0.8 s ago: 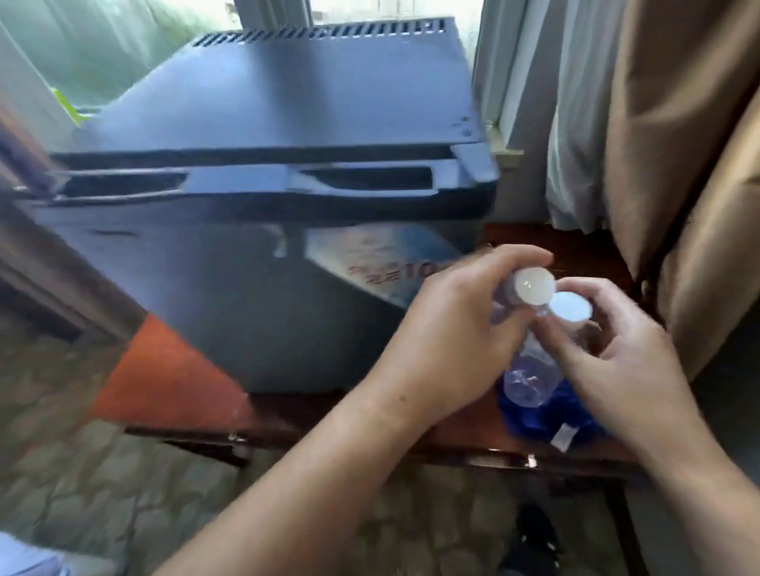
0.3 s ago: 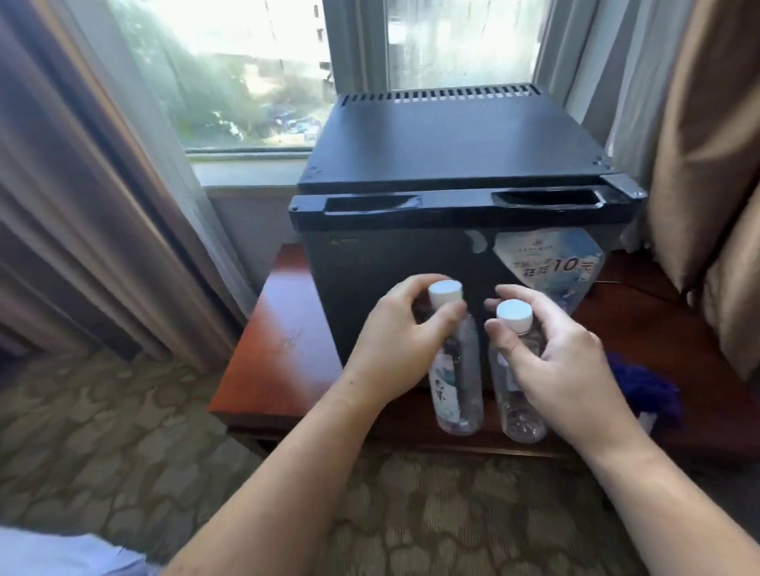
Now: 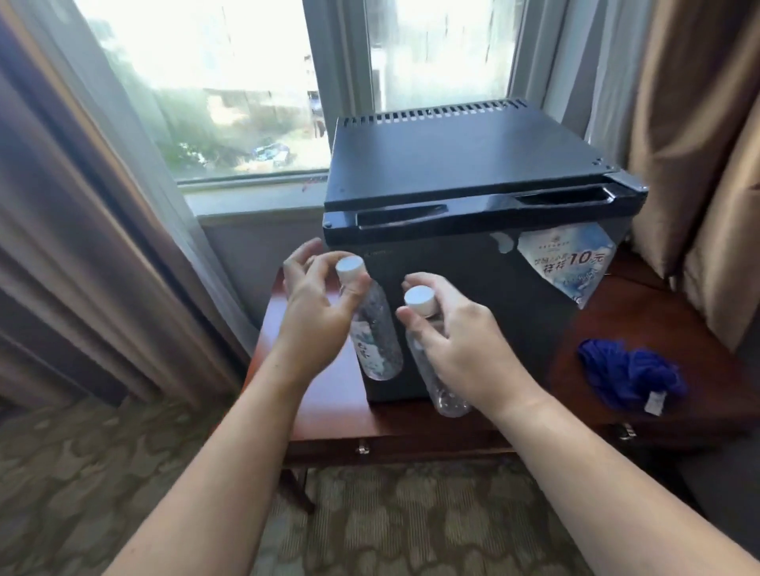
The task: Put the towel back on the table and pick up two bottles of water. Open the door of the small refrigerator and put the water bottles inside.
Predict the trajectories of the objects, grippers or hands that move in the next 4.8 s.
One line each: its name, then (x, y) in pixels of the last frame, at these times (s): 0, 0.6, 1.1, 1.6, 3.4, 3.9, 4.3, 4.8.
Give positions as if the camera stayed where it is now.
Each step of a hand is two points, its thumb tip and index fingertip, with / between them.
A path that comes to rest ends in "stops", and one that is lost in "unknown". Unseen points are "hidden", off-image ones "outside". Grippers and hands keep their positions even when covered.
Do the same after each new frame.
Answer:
clear water bottle with white cap: (370, 323) (254, 257) (209, 339) (254, 548) (409, 255) (403, 256) (398, 256) (391, 257)
clear water bottle with white cap: (436, 354) (319, 297) (267, 397) outside (445, 267) (434, 263) (425, 259) (414, 254)
black mini fridge door: (481, 291) (460, 278) (443, 305) (495, 413) (556, 430) stops
left hand: (369, 273)/(359, 259) (296, 208)/(324, 199) (273, 261)/(312, 256) (344, 416)/(367, 388) (417, 262)/(415, 253) unknown
right hand: (403, 309)/(405, 278) (300, 210)/(321, 208) (264, 273)/(294, 266) (301, 468)/(341, 449) (443, 270)/(450, 266) unknown

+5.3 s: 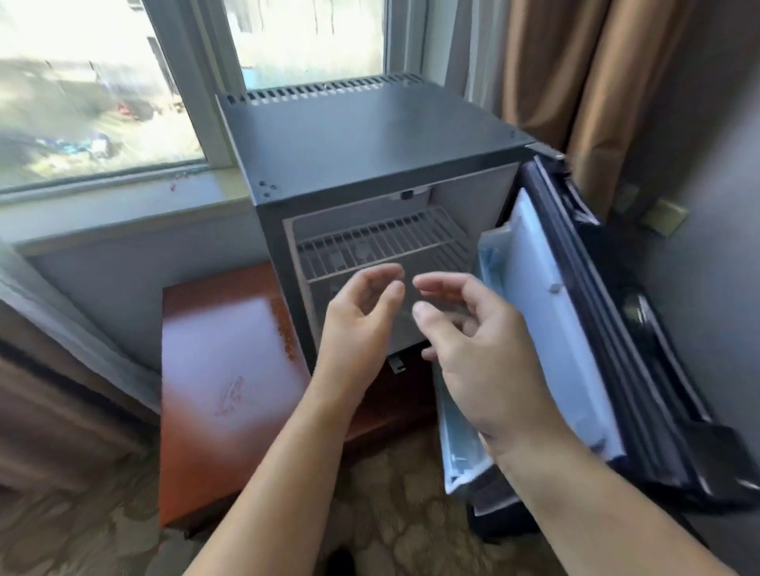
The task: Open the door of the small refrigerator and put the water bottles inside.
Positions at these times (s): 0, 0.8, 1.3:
black mini fridge door: (570, 344) (504, 346) (445, 286)
left hand: (410, 281)/(417, 267) (637, 305)/(674, 293) (404, 200)/(454, 177)
right hand: (430, 293)/(421, 273) (669, 360)/(660, 309) (405, 264)/(413, 210)

